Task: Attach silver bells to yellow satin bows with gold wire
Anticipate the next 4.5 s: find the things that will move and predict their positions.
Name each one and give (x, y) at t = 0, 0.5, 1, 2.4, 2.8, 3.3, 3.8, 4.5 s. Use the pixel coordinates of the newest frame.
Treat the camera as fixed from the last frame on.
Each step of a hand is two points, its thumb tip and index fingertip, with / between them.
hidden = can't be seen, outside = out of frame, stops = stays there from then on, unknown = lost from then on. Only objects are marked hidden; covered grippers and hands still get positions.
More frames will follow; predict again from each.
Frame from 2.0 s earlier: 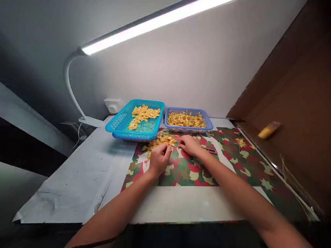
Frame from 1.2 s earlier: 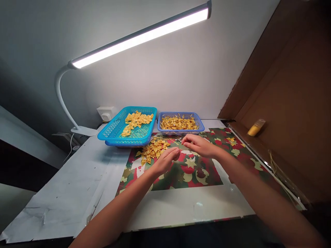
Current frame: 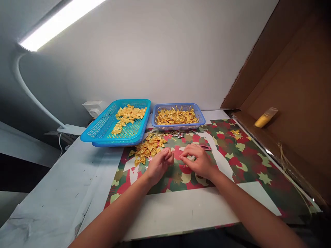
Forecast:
left hand: (170, 148)/(166, 160) (176, 153)/(179, 159) (172, 151)/(177, 157) (175, 159)/(175, 165) (174, 157)/(172, 165) (175, 159)/(173, 169) (175, 162)/(169, 170) (173, 162)/(168, 166)
right hand: (181, 156)/(182, 162) (185, 152)/(180, 151) (180, 159)/(178, 163) (180, 158)/(181, 163) (179, 161)/(181, 165) (180, 160)/(183, 165) (179, 160)/(181, 165) (178, 164)/(176, 164)

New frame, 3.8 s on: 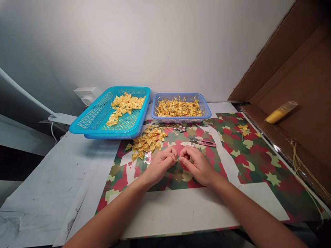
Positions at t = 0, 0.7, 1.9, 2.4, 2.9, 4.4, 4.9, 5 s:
gold wire strand: (177, 159) (176, 161) (182, 163) (181, 162) (180, 170) (173, 157) stops
left hand: (176, 159)/(169, 168) (174, 159)/(168, 163) (174, 155)/(169, 164) (176, 156)/(170, 165) (176, 156)/(174, 166) (166, 148)/(162, 156) stops
right hand: (181, 156)/(183, 162) (179, 161)/(177, 162) (186, 164)/(192, 166) (184, 155)/(182, 154) (177, 161)/(179, 168) (182, 164)/(180, 172) stops

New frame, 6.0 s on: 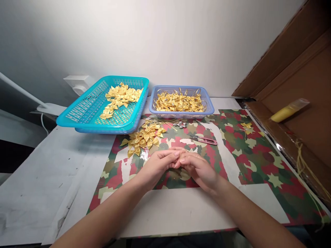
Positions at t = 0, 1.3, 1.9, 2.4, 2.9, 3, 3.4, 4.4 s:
gold wire strand: hidden (177, 156) (176, 155) (175, 154) (177, 152) (178, 147) (183, 159) (178, 156)
left hand: (181, 151)/(180, 166) (176, 147)/(177, 153) (176, 145)/(174, 152) (173, 142)/(172, 147) (173, 145)/(171, 150) (170, 146)/(165, 139) (184, 163)/(188, 158) (174, 157)/(175, 173)
right hand: (180, 161)/(176, 169) (180, 162)/(178, 170) (180, 162)/(178, 170) (181, 162)/(178, 170) (187, 155)/(182, 161) (189, 154)/(184, 158) (189, 159)/(185, 164) (206, 141)/(210, 142)

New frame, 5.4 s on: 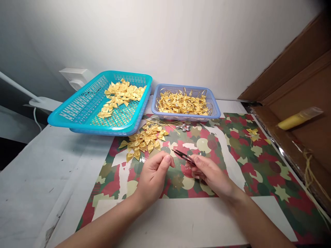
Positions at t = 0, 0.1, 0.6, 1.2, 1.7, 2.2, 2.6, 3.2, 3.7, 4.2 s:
gold wire strand: (171, 152) (171, 152) (171, 152) (172, 153) (185, 176) (206, 211) (201, 192) (196, 174) hidden hidden
pink thread snips: (186, 158) (185, 157) (186, 157) (187, 157) (212, 138) stops
yellow satin bow: hidden hidden hidden hidden hidden hidden hidden hidden (171, 154) (173, 165)
left hand: (169, 156)/(171, 170) (171, 157)/(172, 172) (173, 157)/(173, 172) (174, 157)/(173, 172) (170, 157)/(171, 174) (200, 214)/(187, 224) (216, 237)/(199, 231) (152, 147)/(151, 148) (171, 156)/(168, 157) (171, 166)/(170, 166)
right hand: (193, 154)/(187, 169) (193, 155)/(187, 168) (193, 154)/(186, 167) (193, 153)/(188, 166) (212, 140)/(213, 142) (177, 173)/(172, 184) (195, 158)/(193, 165) (211, 150)/(207, 146) (190, 162)/(189, 166) (189, 169)/(186, 174)

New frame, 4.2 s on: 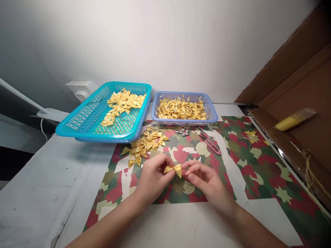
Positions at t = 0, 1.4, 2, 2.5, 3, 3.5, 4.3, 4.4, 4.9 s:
yellow satin bow: (173, 169) (184, 172) (184, 173) (184, 173) (184, 173) (185, 173) (184, 172) (184, 174) (183, 175)
left hand: (172, 170)/(171, 171) (185, 174)/(185, 168) (184, 174)/(184, 167) (184, 175)/(184, 167) (186, 176)/(186, 167) (185, 174)/(185, 164) (188, 175)/(188, 165) (189, 178)/(189, 167) (188, 178)/(191, 170)

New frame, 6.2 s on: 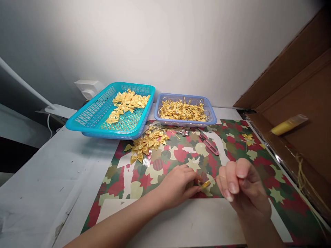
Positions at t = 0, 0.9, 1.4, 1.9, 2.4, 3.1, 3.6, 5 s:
gold wire strand: hidden (207, 167) (202, 167) (198, 165) (195, 161) (188, 167) (185, 169) hidden
yellow satin bow: (204, 185) (194, 180) (186, 166) (186, 166) (186, 166) (186, 166) (186, 166) (189, 164)
small silver bell: hidden hidden hidden hidden (183, 143) (186, 167) (183, 176) (189, 168)
left hand: (201, 189)/(205, 184) (188, 177)/(191, 181) (166, 153)/(169, 151) (183, 139)/(183, 134) (184, 143)/(183, 142) (190, 173)/(188, 166) (186, 168)/(185, 171) (189, 166)/(186, 165)
right hand: (240, 177)/(240, 182) (241, 149)/(242, 148) (219, 157)/(217, 158) (204, 156)/(204, 164) (196, 156)/(194, 162) (189, 169)/(187, 175) (188, 171)/(185, 174) (194, 169)/(201, 182)

